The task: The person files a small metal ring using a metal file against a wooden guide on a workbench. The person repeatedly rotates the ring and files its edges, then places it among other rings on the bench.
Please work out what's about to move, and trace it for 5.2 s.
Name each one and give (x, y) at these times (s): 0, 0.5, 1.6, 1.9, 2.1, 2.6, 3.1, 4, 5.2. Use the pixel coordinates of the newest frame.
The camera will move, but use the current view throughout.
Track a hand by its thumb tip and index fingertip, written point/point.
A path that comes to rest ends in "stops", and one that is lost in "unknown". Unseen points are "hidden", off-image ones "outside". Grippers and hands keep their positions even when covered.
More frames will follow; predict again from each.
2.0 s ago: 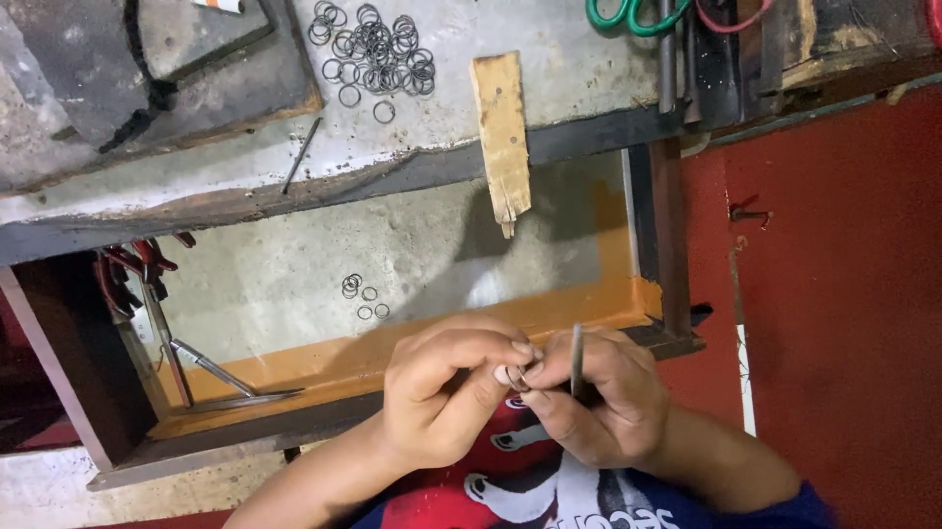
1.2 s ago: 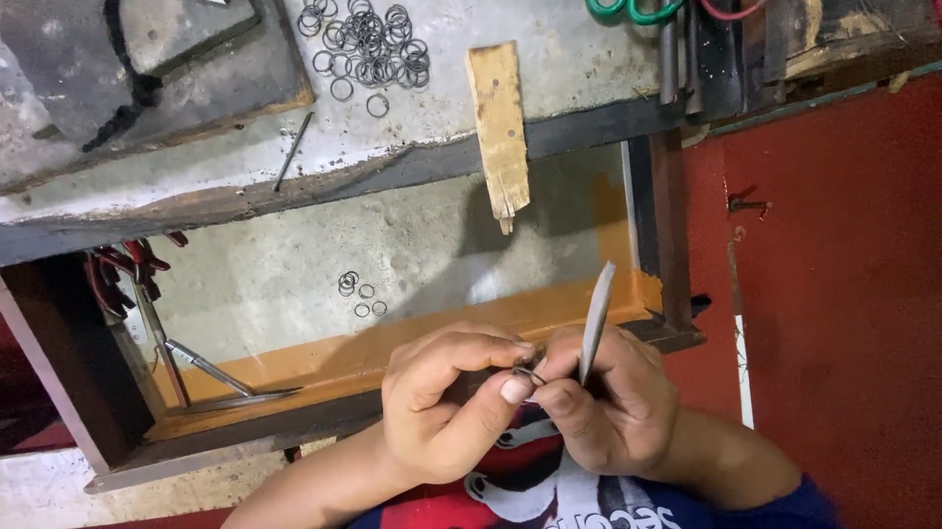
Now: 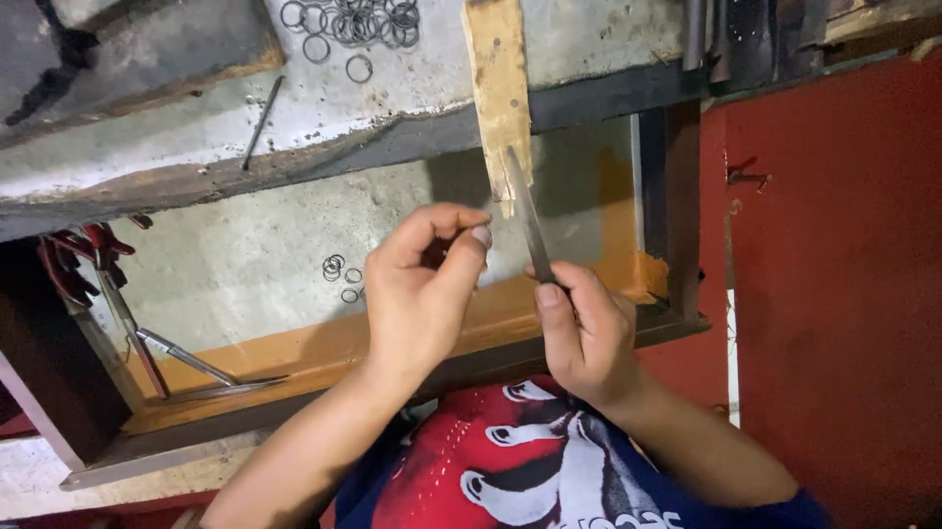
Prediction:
small dark metal ring: (486, 226) (503, 206) stops
long metal file: (528, 217) (522, 188) (495, 162) (512, 209) (547, 246) (497, 169) (527, 234) (531, 236) (524, 207)
left hand: (474, 231)/(481, 217) (487, 205)/(492, 199) stops
right hand: (556, 286)/(533, 273) (544, 250)/(523, 252) (526, 228)/(509, 230) (536, 265)/(527, 261) (565, 290)/(553, 291) (531, 227)/(517, 236) (548, 275)/(547, 274) (554, 272)/(550, 273) (555, 253)/(544, 264)

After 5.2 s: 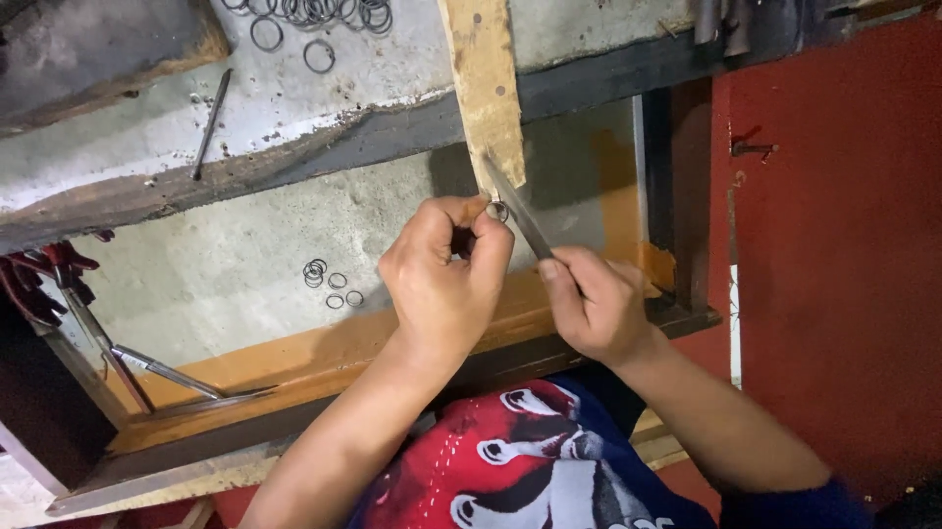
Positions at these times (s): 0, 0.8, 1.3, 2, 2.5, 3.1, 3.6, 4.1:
small dark metal ring: (497, 212) (496, 213) (496, 211) (542, 365) (551, 391) (488, 212) stops
long metal file: (517, 207) (519, 214) (528, 240) (590, 251) (594, 278) (543, 256) stops
left hand: (474, 211)/(480, 211) (474, 212)/(480, 209) (476, 210)/(479, 208) (538, 365)/(531, 354) (544, 389)/(542, 382) (480, 220)/(479, 212) (470, 218)/(475, 211) (480, 212)/(478, 208)
right hand: (552, 258)/(541, 269) (551, 262)/(540, 269) (557, 279)/(551, 287) (567, 355)/(567, 332) (576, 382)/(568, 360) (568, 321)/(568, 278) (564, 320)/(559, 275) (570, 312)/(552, 273)

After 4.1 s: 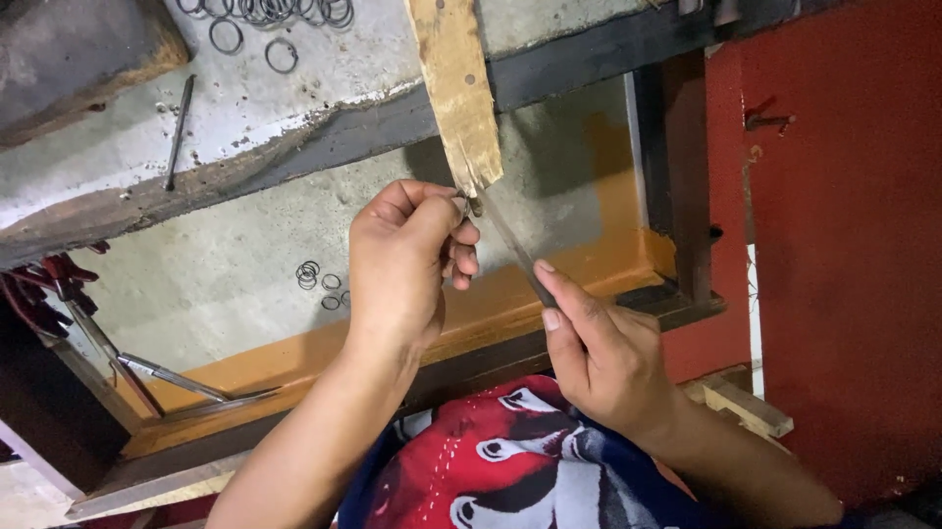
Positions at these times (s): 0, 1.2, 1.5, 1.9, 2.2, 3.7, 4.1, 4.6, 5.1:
small dark metal ring: (467, 206) (463, 202) (465, 198) (463, 203) (502, 324) (537, 419) (543, 410) (522, 398) (508, 360)
long metal file: (515, 250) (496, 237) (491, 176) (504, 149) (542, 249) (561, 285) (553, 276) (552, 272) (544, 237)
left hand: (457, 207)/(456, 203) (456, 210)/(458, 205) (451, 205)/(451, 206) (455, 206)/(453, 205) (487, 322)/(484, 309) (518, 443)/(506, 400) (523, 433)/(523, 433) (513, 436)/(512, 432) (510, 390)/(472, 381)
right hand: (554, 307)/(533, 268) (536, 300)/(510, 261) (532, 261)/(521, 207) (543, 244)/(540, 188) (528, 358)/(530, 327) (541, 388)/(535, 380) (544, 385)/(529, 377) (548, 385)/(536, 385) (546, 353)/(519, 332)

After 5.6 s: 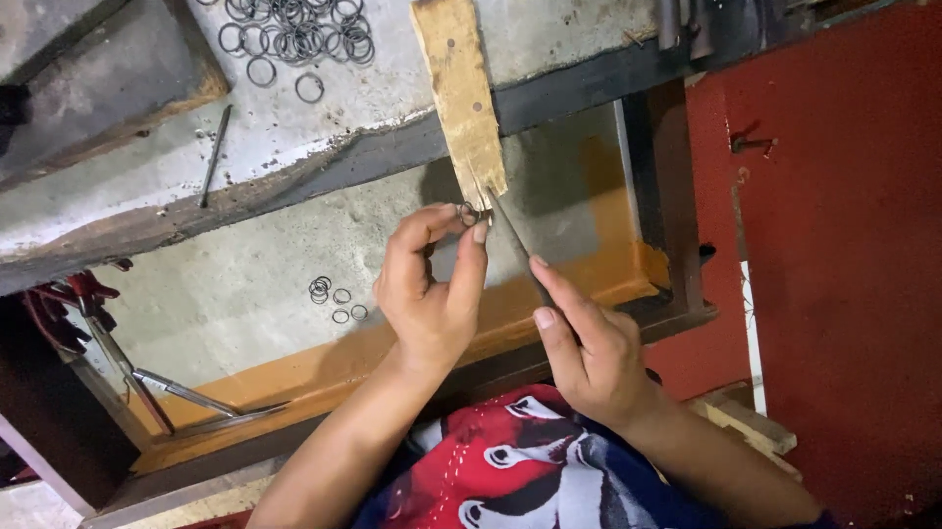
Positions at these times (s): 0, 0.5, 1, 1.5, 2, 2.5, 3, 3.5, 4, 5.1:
small dark metal ring: (473, 215) (471, 215) (468, 215) (469, 229) (512, 351) (518, 362) (512, 374) (510, 388) (506, 400) (529, 395)
long metal file: (520, 247) (519, 252) (510, 254) (522, 199) (536, 254) (539, 270) (535, 309) (526, 340) (557, 319) (518, 268)
left hand: (474, 226)/(448, 212) (470, 221)/(454, 211) (474, 224)/(457, 217) (472, 243)/(449, 229) (508, 374)/(490, 349) (511, 383)/(491, 357) (501, 395)/(498, 380) (483, 395)/(494, 387) (478, 398)/(486, 393) (520, 418)/(515, 411)
right hand: (548, 315)/(533, 264) (546, 314)/(529, 268) (546, 311)/(521, 268) (563, 283)/(547, 227) (536, 359)/(527, 347) (541, 374)/(531, 357) (532, 392)/(532, 371) (513, 413)/(520, 382) (527, 404)/(528, 382) (530, 379)/(519, 392)

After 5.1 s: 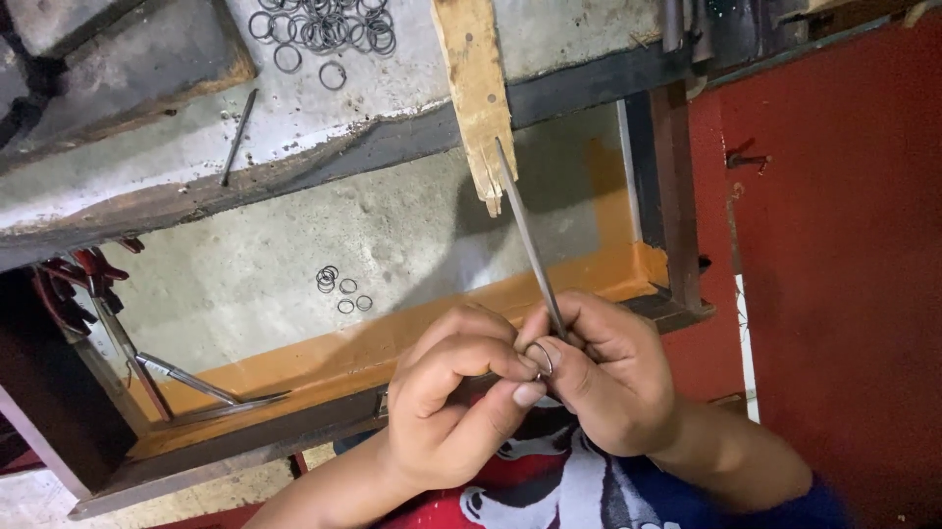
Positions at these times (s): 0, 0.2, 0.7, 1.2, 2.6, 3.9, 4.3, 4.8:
small dark metal ring: (539, 360) (539, 360) (541, 359) (534, 354) (485, 205) stops
long metal file: (530, 241) (524, 239) (527, 238) (536, 235) (500, 186) (517, 225) (480, 187) (479, 185)
left hand: (531, 379)/(525, 372) (531, 380)/(525, 373) (534, 377)/(531, 354) (526, 369)/(522, 348) (474, 209)/(472, 199) stops
right hand: (539, 345)/(528, 361) (537, 345)/(528, 362) (537, 342)/(529, 358) (540, 337)/(535, 352) (531, 254)/(515, 207) (555, 287)/(535, 254) (520, 247)/(494, 215) (524, 250)/(498, 216)

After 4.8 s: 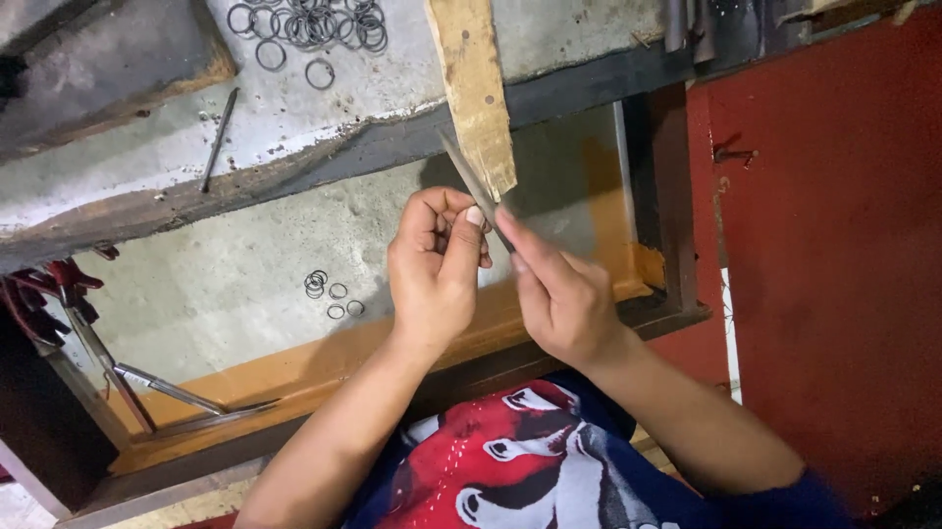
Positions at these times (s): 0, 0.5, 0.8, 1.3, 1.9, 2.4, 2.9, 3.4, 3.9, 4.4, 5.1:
small dark metal ring: (484, 215) (512, 301) (522, 379) (537, 405) (510, 422) (512, 422) (518, 403) (530, 397) (532, 389) (487, 280) (483, 211)
long metal file: (477, 191) (555, 245) (567, 309) (581, 346) (549, 413) (556, 399) (552, 301) (531, 267) (548, 255) (552, 233) (521, 244)
left hand: (467, 212)/(470, 204) (499, 293)/(506, 289) (504, 398)/(513, 385) (515, 429)/(520, 429) (506, 410)/(511, 400) (510, 406)/(510, 405) (521, 400)/(505, 372) (532, 398)/(517, 374) (542, 413)/(525, 406) (487, 300)/(489, 302) (476, 217)/(474, 225)
right hand: (523, 258)/(497, 224) (525, 331)/(532, 289) (538, 371)/(535, 353) (545, 400)/(538, 379) (527, 443)/(535, 426) (525, 451)/(534, 417) (552, 392)/(529, 365) (548, 385)/(543, 397) (550, 378)/(547, 397) (570, 332)/(537, 289) (556, 314)/(536, 267)

